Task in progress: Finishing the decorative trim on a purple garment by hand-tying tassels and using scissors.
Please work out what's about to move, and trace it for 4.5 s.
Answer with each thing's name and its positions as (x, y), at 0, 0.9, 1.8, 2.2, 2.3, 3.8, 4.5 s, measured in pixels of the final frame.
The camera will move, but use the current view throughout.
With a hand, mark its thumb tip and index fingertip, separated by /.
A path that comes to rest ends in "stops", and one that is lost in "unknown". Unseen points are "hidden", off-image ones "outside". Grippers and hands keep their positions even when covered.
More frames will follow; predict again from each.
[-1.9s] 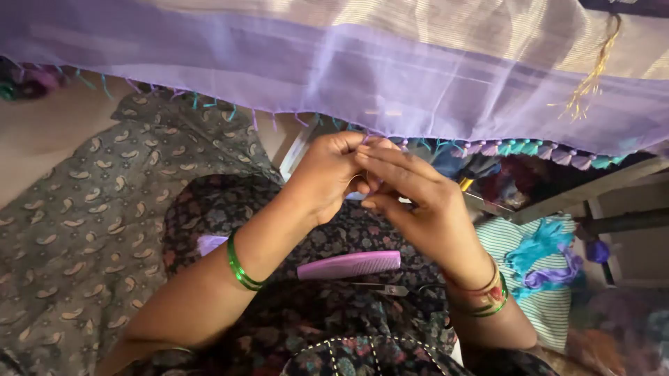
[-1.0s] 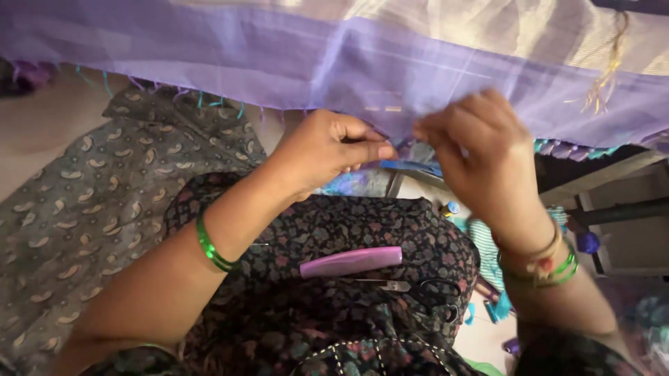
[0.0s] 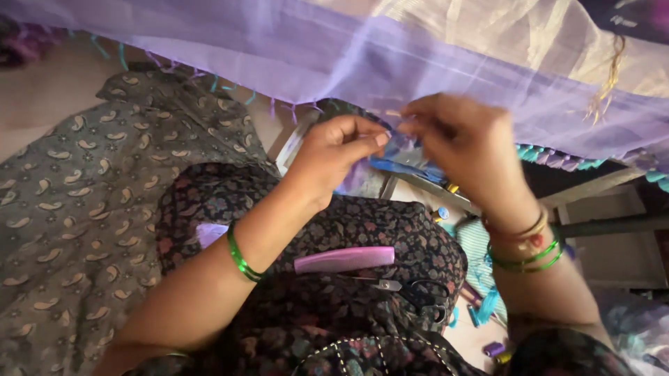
purple thread tassel: (359, 169) hidden (380, 149) (377, 149) (378, 149) (387, 147) (393, 173)
purple saree with tasselled edge: (366, 61) (366, 60) (376, 66) (375, 63) (378, 62) (387, 74) (389, 65)
left hand: (381, 142)/(382, 139) (366, 144)/(368, 140) (385, 151)/(380, 143) (385, 151)/(382, 146) (384, 151)/(382, 145) (393, 164)/(390, 156) (381, 154)/(379, 151)
right hand: (406, 124)/(404, 104) (382, 115)/(379, 113) (393, 129)/(386, 124) (408, 128)/(404, 119) (412, 136)/(408, 129) (395, 148)/(403, 145) (407, 158)/(404, 140)

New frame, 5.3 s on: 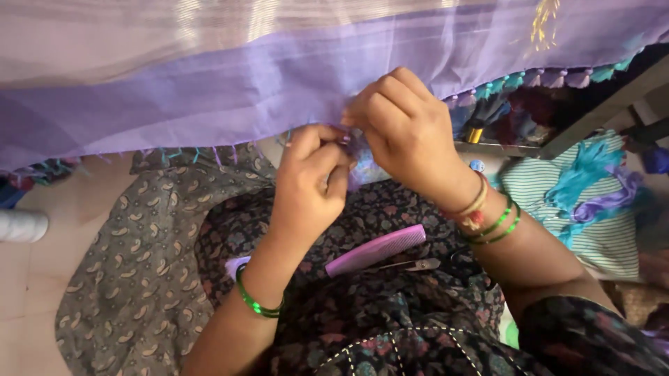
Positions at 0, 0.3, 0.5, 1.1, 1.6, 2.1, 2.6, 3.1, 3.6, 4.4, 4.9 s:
black-handled scissors: (425, 264) (425, 264) (425, 264) (425, 264) (425, 264) (425, 264) (425, 264) (425, 264) (425, 264) (425, 276) (433, 278)
purple thread tassel: (350, 157) (349, 142) (352, 139) (353, 147) (342, 171) (335, 167) (323, 165) (342, 182) (336, 171) (336, 145) (324, 138)
purple saree with tasselled edge: (334, 61) (335, 58) (340, 58) (337, 54) (333, 54) (325, 56) (319, 62) (329, 62) (327, 66) (320, 43) (320, 43)
left hand: (344, 163)/(344, 160) (360, 164)/(356, 155) (350, 150)/(350, 141) (333, 133)/(328, 137) (343, 145)/(340, 142) (339, 144)/(336, 139) (339, 148)/(329, 144) (338, 143)/(332, 144) (324, 141)/(319, 147) (330, 145)/(326, 143) (335, 141)/(330, 142)
right hand: (362, 114)/(361, 112) (359, 140)/(365, 135) (361, 146)/(358, 141) (384, 141)/(356, 132) (371, 142)/(363, 132) (352, 137)/(349, 120) (348, 140)/(340, 129) (369, 143)/(370, 140) (368, 148)/(374, 147) (452, 301)/(442, 283) (490, 312)/(475, 285)

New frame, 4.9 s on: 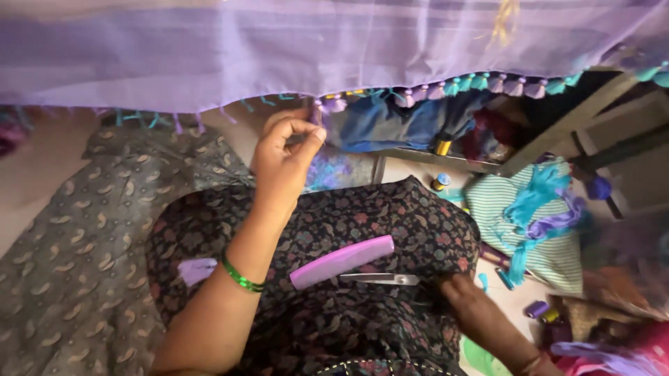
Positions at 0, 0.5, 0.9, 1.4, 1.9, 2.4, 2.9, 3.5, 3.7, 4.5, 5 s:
black-handled scissors: (403, 279) (429, 230) (391, 175) (425, 177) (445, 155) (412, 139) (374, 118) (412, 259) (393, 283) (386, 267) (386, 267)
purple thread tassel: (317, 123) (309, 124) (316, 135) (321, 100) (323, 136) (305, 141) (300, 130) (299, 88) (299, 88) (299, 88) hidden
left hand: (321, 134)/(317, 134) (298, 101)/(292, 106) (302, 117)/(297, 118) (320, 90)/(321, 86) (328, 94)/(332, 93) (323, 114)/(331, 116) (319, 114)/(326, 113) (311, 147)/(319, 147) (342, 161)/(353, 164) (302, 166)/(294, 150) (346, 195)/(348, 189)
right hand: (455, 313)/(443, 287) (441, 289)/(450, 278) (418, 224)/(422, 225) (449, 220)/(453, 214) (464, 213)/(484, 187) (434, 193)/(452, 160) (423, 146)/(419, 134) (448, 281)/(439, 266) (426, 276)/(409, 258) (388, 157)/(387, 154) (358, 173)/(357, 171)

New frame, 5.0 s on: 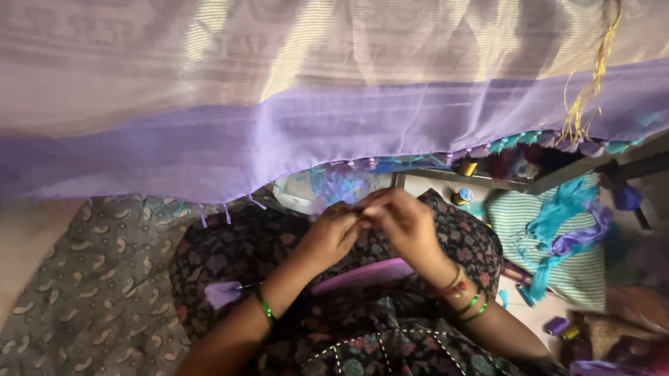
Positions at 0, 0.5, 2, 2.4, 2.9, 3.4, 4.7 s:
purple thread tassel: hidden (376, 217) (347, 198) (348, 203) (348, 198) stops
purple saree with tasselled edge: (345, 94) (345, 94) (301, 119) stops
left hand: (361, 227)/(363, 222) (388, 258)/(378, 206) (332, 201)/(334, 193) (333, 205)/(336, 196) (335, 206)/(340, 199) (336, 207)/(341, 202) (338, 209)/(342, 206)
right hand: (372, 209)/(372, 207) (384, 221)/(385, 213) (366, 188)/(349, 179) stops

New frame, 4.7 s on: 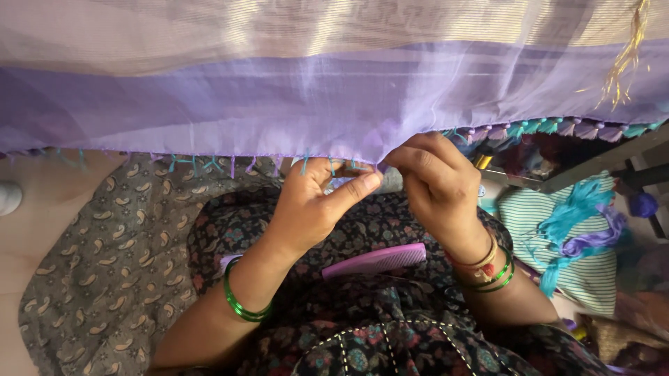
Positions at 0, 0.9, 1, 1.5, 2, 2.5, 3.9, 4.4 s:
purple thread tassel: (382, 167) (371, 180) (362, 189) (369, 186) (375, 180) (443, 122) (365, 170) (377, 147)
purple saree with tasselled edge: (345, 81) (343, 78) (343, 75) (350, 77) (349, 74) (352, 76) (343, 76) (339, 69)
left hand: (372, 180)/(375, 178) (365, 161)/(367, 131) (378, 155)/(386, 143) (383, 162)/(400, 166) (383, 146)/(402, 158) (383, 160)/(393, 167) (362, 167)/(373, 172) (364, 138)/(370, 161)
right hand: (405, 161)/(391, 152) (404, 166)/(405, 162) (400, 169)/(402, 163) (410, 154)/(417, 146) (425, 142)/(442, 150) (560, 66)/(583, 71) (394, 154)/(381, 149) (384, 149)/(372, 160)

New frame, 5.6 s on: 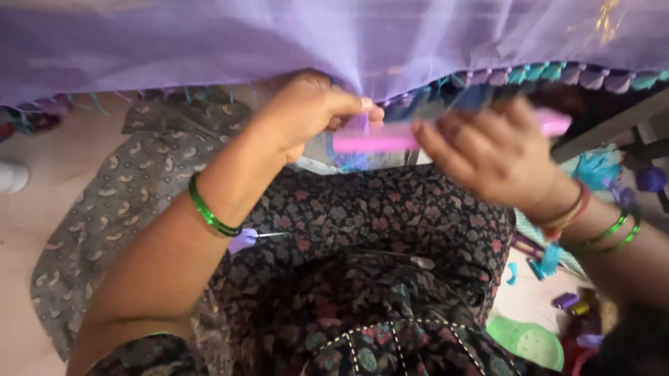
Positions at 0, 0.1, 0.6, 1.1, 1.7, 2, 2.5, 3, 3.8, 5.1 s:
pink plastic comb: (450, 133) (452, 159) (452, 125) (445, 116) (357, 218) (357, 218) (357, 218) (357, 218) (357, 218) (354, 228)
purple thread tassel: (358, 123) (363, 138) (361, 123) (356, 120) (352, 116) (354, 130) (356, 150) (368, 150) (355, 151) (350, 125)
purple saree with tasselled edge: (345, 40) (345, 35) (338, 32) (340, 30) (333, 20) (332, 29) (335, 34) (340, 34) (339, 38) (340, 39)
left hand: (364, 104)/(374, 110) (368, 105)/(377, 112) (365, 102)/(369, 114) (367, 105)/(369, 112) (355, 117)/(359, 118) (360, 134)/(352, 131) (354, 101)/(358, 103) (347, 125)/(355, 112) (350, 125)/(363, 125) (354, 106)/(365, 118)
right hand: (431, 139)/(419, 122) (434, 159)/(415, 150) (418, 141)/(408, 120) (425, 124)/(412, 111) (376, 182)/(378, 153) (364, 105)/(357, 106) (378, 143)/(350, 157) (383, 153)/(370, 172) (360, 171)/(350, 191) (367, 234)/(350, 224)

